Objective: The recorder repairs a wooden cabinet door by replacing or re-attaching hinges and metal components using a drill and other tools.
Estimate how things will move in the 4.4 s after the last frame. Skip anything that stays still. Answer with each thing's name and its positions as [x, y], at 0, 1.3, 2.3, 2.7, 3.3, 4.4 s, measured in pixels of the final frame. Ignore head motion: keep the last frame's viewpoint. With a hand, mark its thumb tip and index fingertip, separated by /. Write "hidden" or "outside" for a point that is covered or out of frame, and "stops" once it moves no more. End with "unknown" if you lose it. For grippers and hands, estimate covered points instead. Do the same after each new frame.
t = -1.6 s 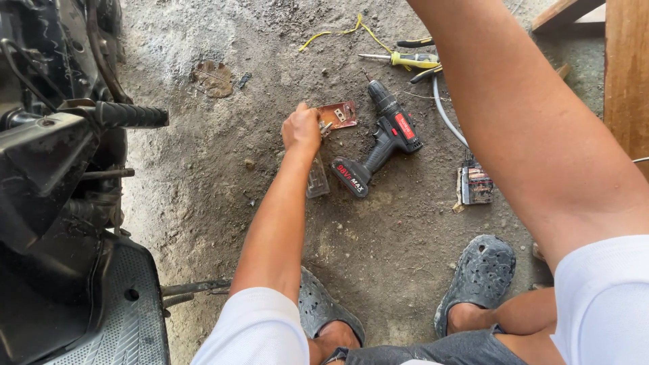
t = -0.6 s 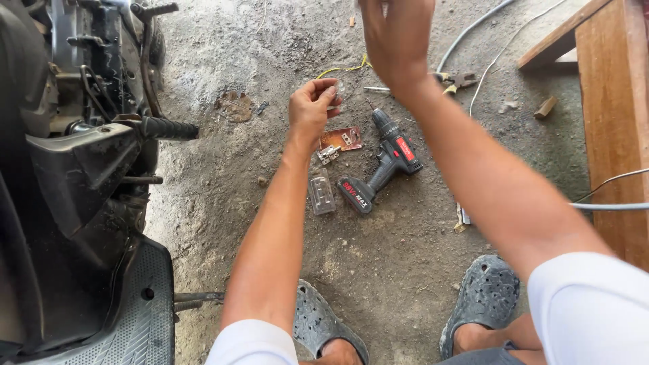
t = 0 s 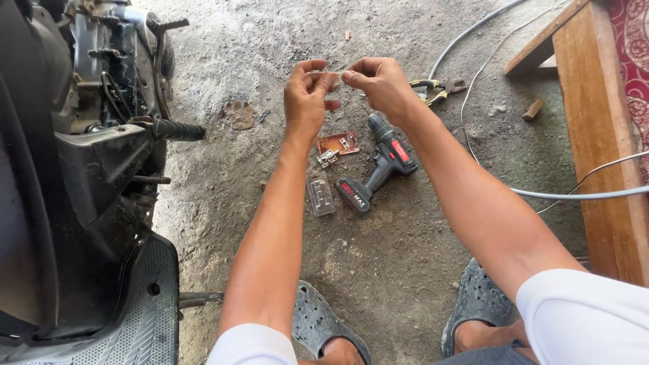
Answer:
small clear plastic bag of screws: [331, 78] [353, 83] [347, 76] [344, 80] [344, 87] [355, 82]
left hand: [333, 74]/[328, 64] [351, 75]/[353, 71] [341, 78]/[339, 69] [343, 84]/[340, 73] [346, 91]/[343, 78] [347, 92]/[351, 70]
right hand: [344, 74]/[344, 79] [360, 77]/[370, 85] [352, 82]/[351, 82] [352, 87]/[354, 85] [351, 94]/[356, 93] [364, 77]/[366, 85]

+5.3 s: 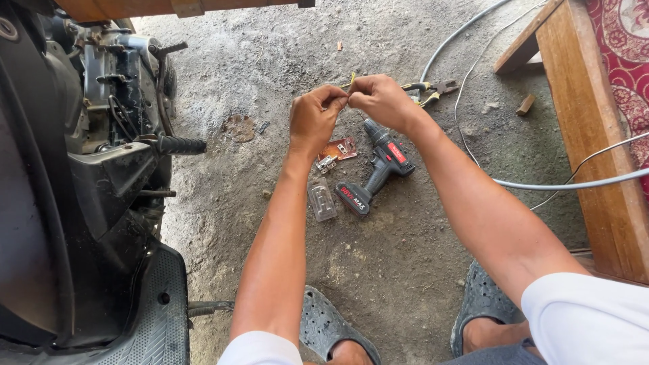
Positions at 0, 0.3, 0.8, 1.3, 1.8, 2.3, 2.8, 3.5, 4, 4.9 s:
small clear plastic bag of screws: [346, 93] [358, 87] [350, 85] [339, 99] [339, 102] [335, 113] [332, 128] [335, 124] [336, 121] [337, 151]
left hand: [345, 98]/[346, 97] [350, 87]/[352, 86] [335, 82]/[340, 76] [335, 97]/[341, 91] [335, 102]/[340, 93] [338, 122]/[340, 106] [341, 143]/[342, 140] [337, 141]/[341, 141] [340, 139]/[342, 137] [339, 136]/[342, 135]
right hand: [352, 98]/[351, 100] [356, 89]/[366, 90] [353, 79]/[351, 85] [342, 101]/[346, 100] [343, 111]/[347, 104] [342, 125]/[345, 121] [345, 145]/[347, 143] [349, 138]/[349, 141] [344, 138]/[345, 135] [375, 161]/[405, 141]

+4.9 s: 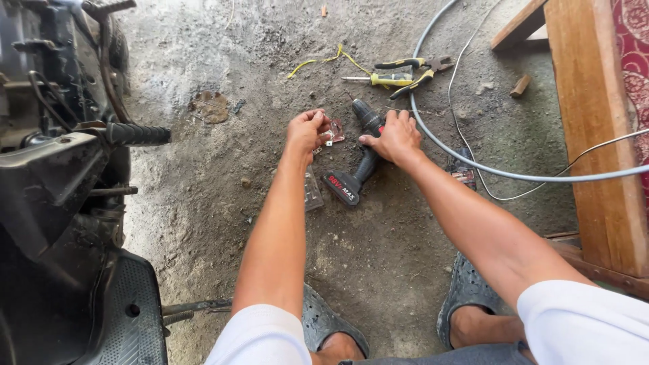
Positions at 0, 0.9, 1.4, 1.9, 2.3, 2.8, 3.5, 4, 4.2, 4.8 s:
black and red cordless drill: [371, 148] [347, 148] [355, 106] [347, 69] [394, 75] [399, 73] [396, 70] [393, 63] [394, 63] [402, 63]
left hand: [319, 112]/[323, 111] [323, 82]/[327, 80] outside outside outside outside outside outside outside outside
right hand: [359, 141]/[391, 118] [339, 143]/[356, 106] [334, 101]/[353, 36] [324, 98]/[319, 68] [367, 69]/[362, 65] [365, 64]/[367, 61] [364, 62]/[362, 61] [361, 64]/[346, 63] [365, 60]/[340, 69] [385, 56]/[353, 72]

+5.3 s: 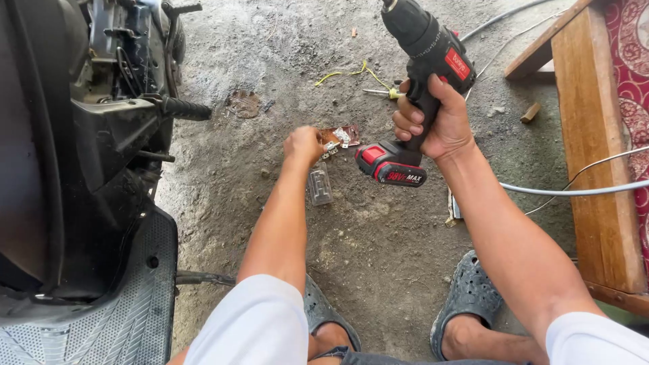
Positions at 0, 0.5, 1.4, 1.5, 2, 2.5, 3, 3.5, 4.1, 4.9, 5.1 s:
black and red cordless drill: [428, 76] [437, 76] [445, 72] [444, 71] [438, 70] [437, 66] [452, 52] [447, 53] [452, 47] [454, 44] [447, 43]
metal roller door catch: [330, 148] [330, 148] [334, 141] [334, 141] [335, 138] [321, 120] outside outside outside outside outside
left hand: [328, 151]/[323, 142] [338, 156]/[330, 144] [332, 155]/[327, 143] [328, 152]/[328, 145] [324, 144]/[327, 145] [318, 129]/[314, 128] outside outside outside outside outside
right hand: [439, 77]/[408, 89] [447, 81]/[417, 92] [456, 74]/[427, 89] [454, 74]/[425, 89] [448, 73]/[420, 85] [447, 71]/[418, 84] [461, 56]/[428, 70] [456, 59]/[423, 72] [453, 50]/[424, 61] [443, 43]/[425, 43] [433, 43]/[420, 41]

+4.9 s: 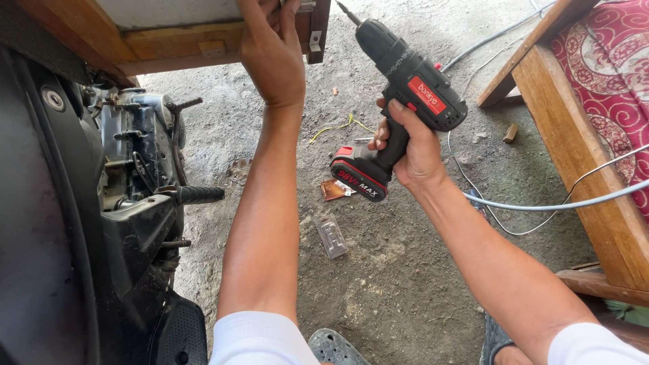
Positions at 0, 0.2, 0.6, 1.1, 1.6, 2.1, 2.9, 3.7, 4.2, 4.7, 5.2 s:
black and red cordless drill: [405, 102] [399, 103] [394, 103] [390, 103] [385, 98] [368, 99] [366, 98] [365, 97] [368, 93] stops
small metal screw: [338, 2] [333, 2] [323, 3] [320, 3] hidden hidden hidden hidden hidden hidden hidden
left hand: [293, 0]/outside [292, 1]/outside [294, 1]/outside [296, 1]/outside outside outside outside [297, 1]/[276, 11] [289, 3]/[225, 55] [294, 9]/[180, 28] [295, 9]/[197, 19]
right hand: [395, 104]/[380, 104] [387, 106]/[376, 103] [381, 107]/[372, 105] [371, 109]/[369, 106] [363, 101]/[365, 100] [343, 109]/[350, 107] [339, 111]/[349, 119] [335, 114]/[348, 120] [337, 111]/[350, 117] stops

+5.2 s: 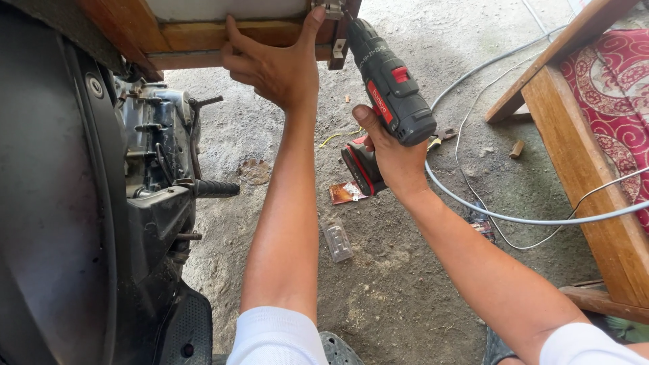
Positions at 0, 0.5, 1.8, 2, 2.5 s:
left hand: [319, 17]/[226, 21] [318, 13]/[225, 23] [269, 7]/[274, 54] [271, 8]/[276, 57] [262, 17]/[230, 57]

